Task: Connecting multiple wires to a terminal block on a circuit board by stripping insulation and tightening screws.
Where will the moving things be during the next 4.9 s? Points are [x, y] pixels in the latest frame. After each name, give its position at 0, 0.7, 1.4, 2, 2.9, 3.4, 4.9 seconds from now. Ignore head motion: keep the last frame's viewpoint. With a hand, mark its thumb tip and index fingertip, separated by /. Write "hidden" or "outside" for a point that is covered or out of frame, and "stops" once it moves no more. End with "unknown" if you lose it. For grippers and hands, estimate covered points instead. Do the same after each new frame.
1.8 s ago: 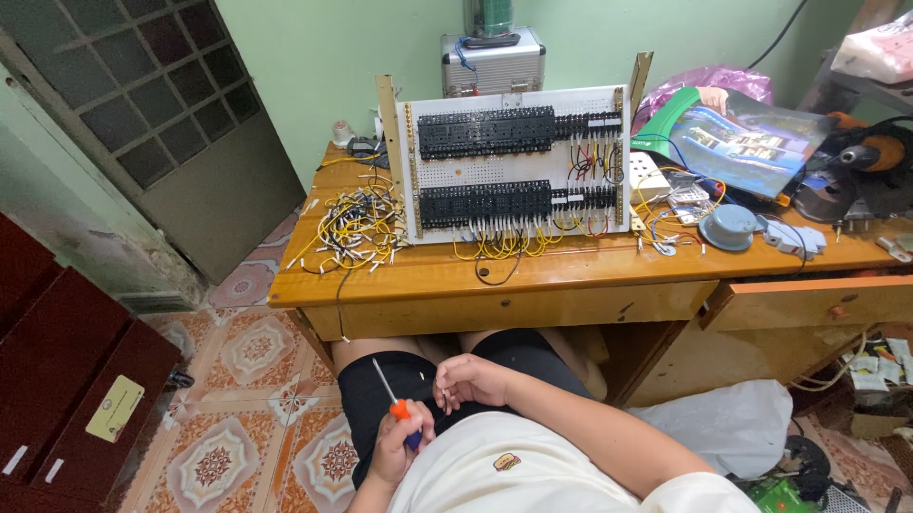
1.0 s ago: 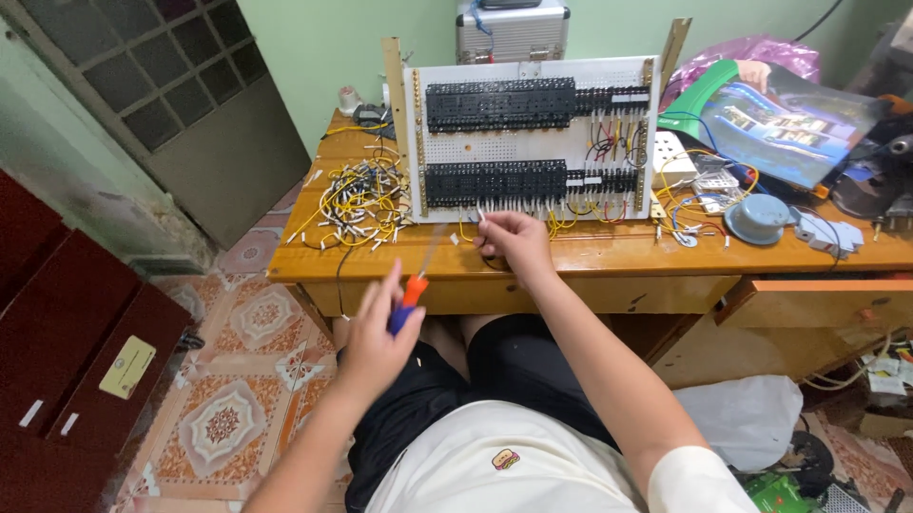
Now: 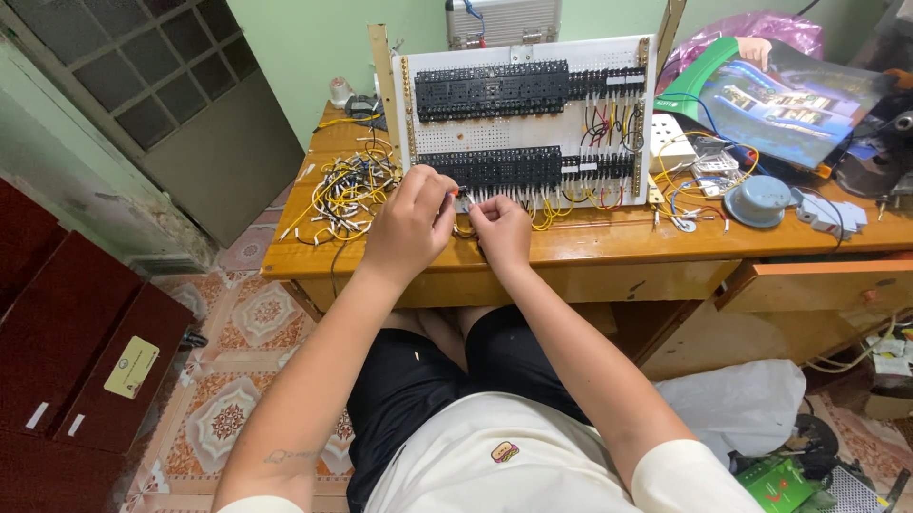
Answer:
left hand: [447, 196]/[453, 191] [451, 200]/[459, 194] [473, 202]/[468, 180] [471, 198]/[463, 169] [469, 195]/[456, 172] [470, 205]/[468, 154] [474, 190]/[461, 145]

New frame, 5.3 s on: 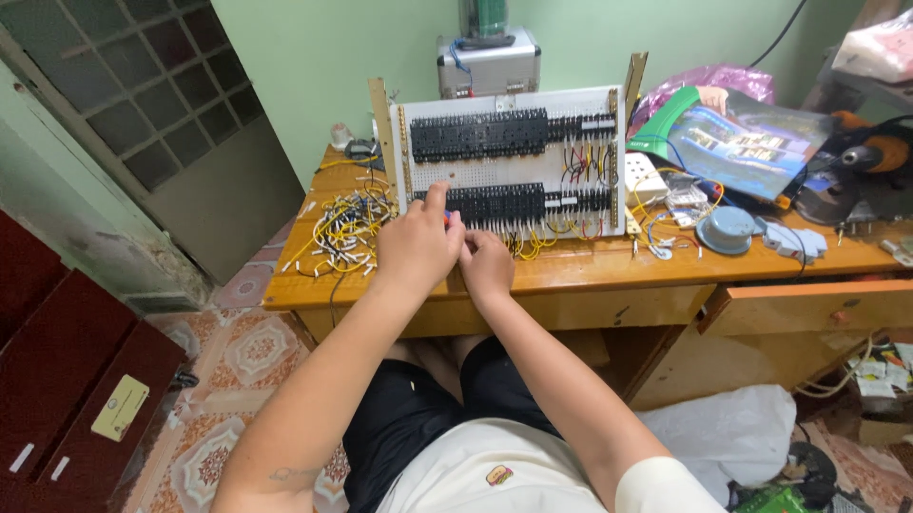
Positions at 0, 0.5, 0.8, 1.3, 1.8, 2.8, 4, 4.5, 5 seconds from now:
orange and blue screwdriver: [451, 217] [449, 219] [446, 217] hidden hidden [462, 225] hidden [443, 233] [289, 226]
left hand: [458, 217]/[445, 188] [449, 225]/[453, 172] [445, 214]/[442, 170] [456, 230]/[473, 194] [454, 228]/[467, 188] [484, 254]/[487, 220] [467, 236]/[465, 226] [444, 242]/[439, 240] [290, 238]/[283, 244]
right hand: [457, 239]/[460, 242] [456, 240]/[460, 242] [456, 242]/[461, 242] [456, 242]/[459, 241] [455, 240]/[460, 242] [470, 241]/[468, 251] [454, 251]/[461, 239] [452, 260]/[450, 257] [458, 259]/[450, 255]

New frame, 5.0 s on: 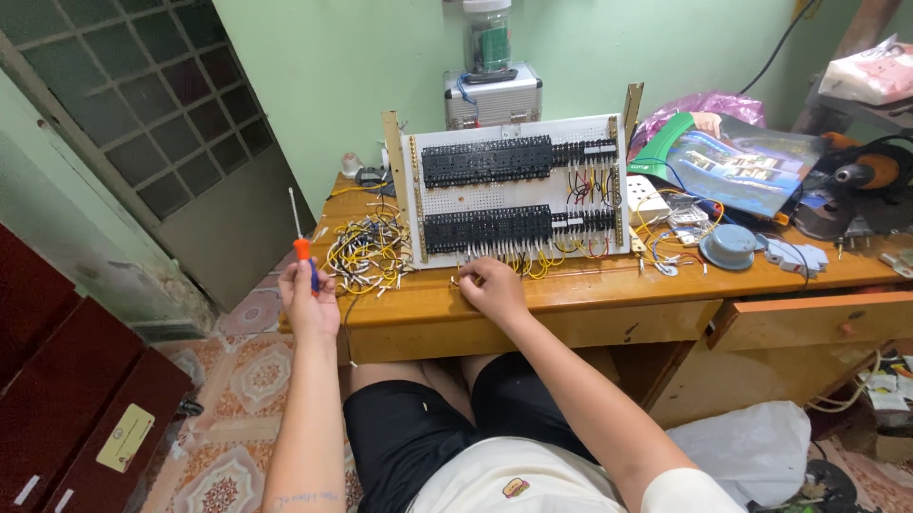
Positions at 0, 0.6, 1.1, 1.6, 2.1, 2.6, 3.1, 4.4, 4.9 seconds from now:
orange and blue screwdriver: [302, 249] [344, 254] [348, 253] [349, 254] [350, 254] [352, 254] [351, 254] [369, 261] [424, 252]
left hand: [304, 261]/[297, 267] [344, 262]/[334, 264] [346, 263]/[337, 263] [347, 263]/[338, 264] [348, 264]/[338, 264] [349, 263]/[340, 264] [349, 263]/[339, 264] [355, 256]/[333, 248] [426, 256]/[417, 242]
right hand: [466, 279]/[458, 275] [455, 283]/[454, 279] [437, 294]/[441, 290] [451, 279]/[455, 278] [449, 265]/[451, 258] [451, 267]/[455, 267] [443, 267]/[449, 269] [442, 264]/[448, 266] [448, 261]/[452, 265]

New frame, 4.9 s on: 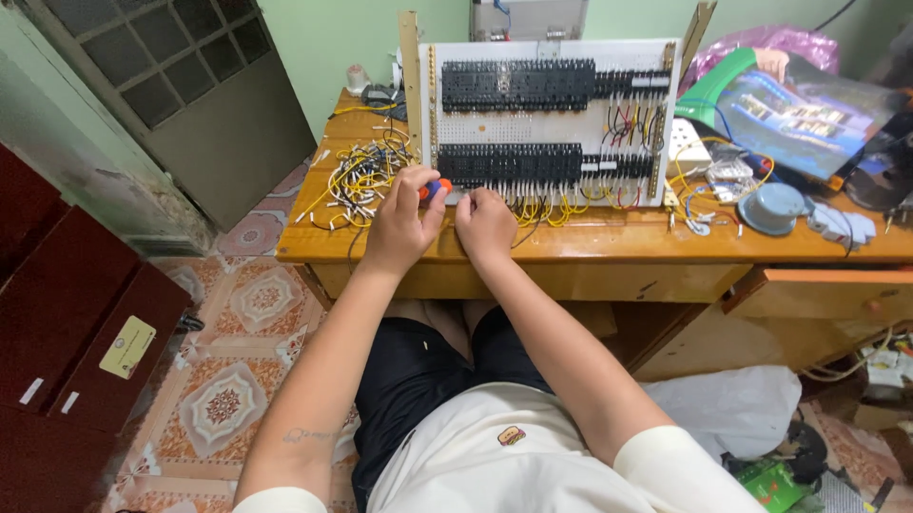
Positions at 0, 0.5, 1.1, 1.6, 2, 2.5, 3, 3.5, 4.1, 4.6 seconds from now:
orange and blue screwdriver: [442, 187] [468, 196] [455, 185] [462, 184] [462, 189] [466, 185] [471, 195] [458, 187] [445, 196] [441, 260]
left hand: [444, 191]/[435, 174] [470, 217]/[471, 209] [466, 188]/[447, 176] [475, 185]/[458, 160] [467, 205]/[459, 159] [468, 192]/[461, 164] [470, 203]/[472, 144] [471, 190]/[446, 135] [445, 186]/[441, 176] [470, 208]/[469, 202]

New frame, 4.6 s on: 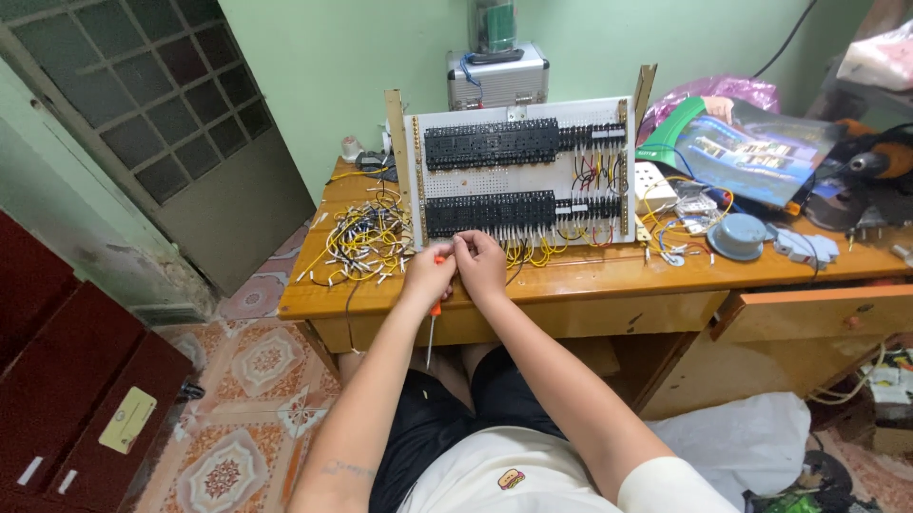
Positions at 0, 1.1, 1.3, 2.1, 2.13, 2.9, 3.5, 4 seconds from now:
orange and blue screwdriver: [435, 306] [443, 299] stops
right hand: [457, 239]/[454, 240] [456, 285]/[456, 266] [455, 286]/[456, 269] [454, 286]/[455, 269] [454, 287]/[455, 269] [454, 287]/[457, 279] [454, 287]/[454, 276] [456, 271]/[460, 258]

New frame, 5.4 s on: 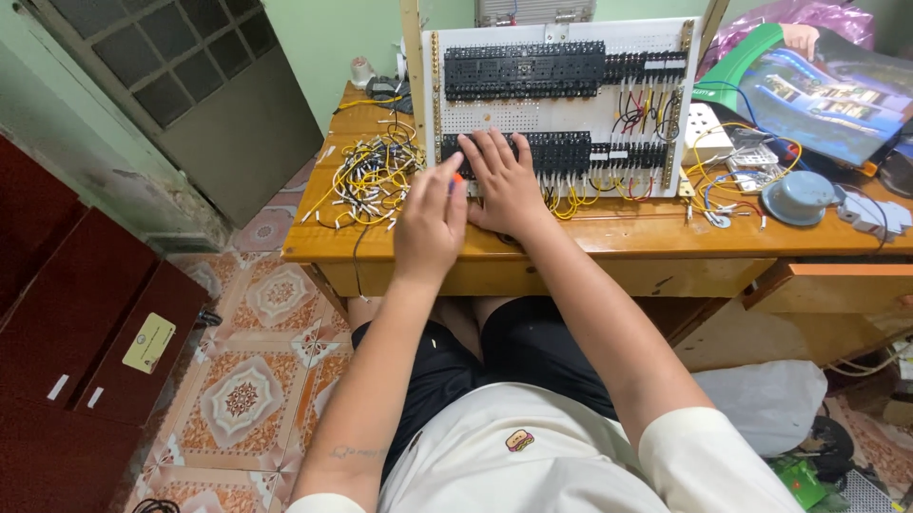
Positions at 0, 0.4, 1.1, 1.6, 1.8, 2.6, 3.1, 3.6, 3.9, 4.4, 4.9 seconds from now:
orange and blue screwdriver: [456, 180] [462, 161] [464, 170] [470, 185] [488, 202] [441, 219] [438, 226] [439, 229] [439, 229] [444, 222] [444, 221]
left hand: [461, 184]/[460, 157] [470, 166]/[455, 156] [465, 175]/[462, 137] [467, 188]/[461, 180] [467, 205]/[471, 198] [407, 180]/[420, 188] [414, 183]/[423, 197] stops
right hand: [478, 205]/[460, 138] [464, 193]/[459, 139] [468, 194]/[462, 142] [490, 208]/[484, 135] [560, 203]/[548, 173] [558, 214]/[562, 211] stops

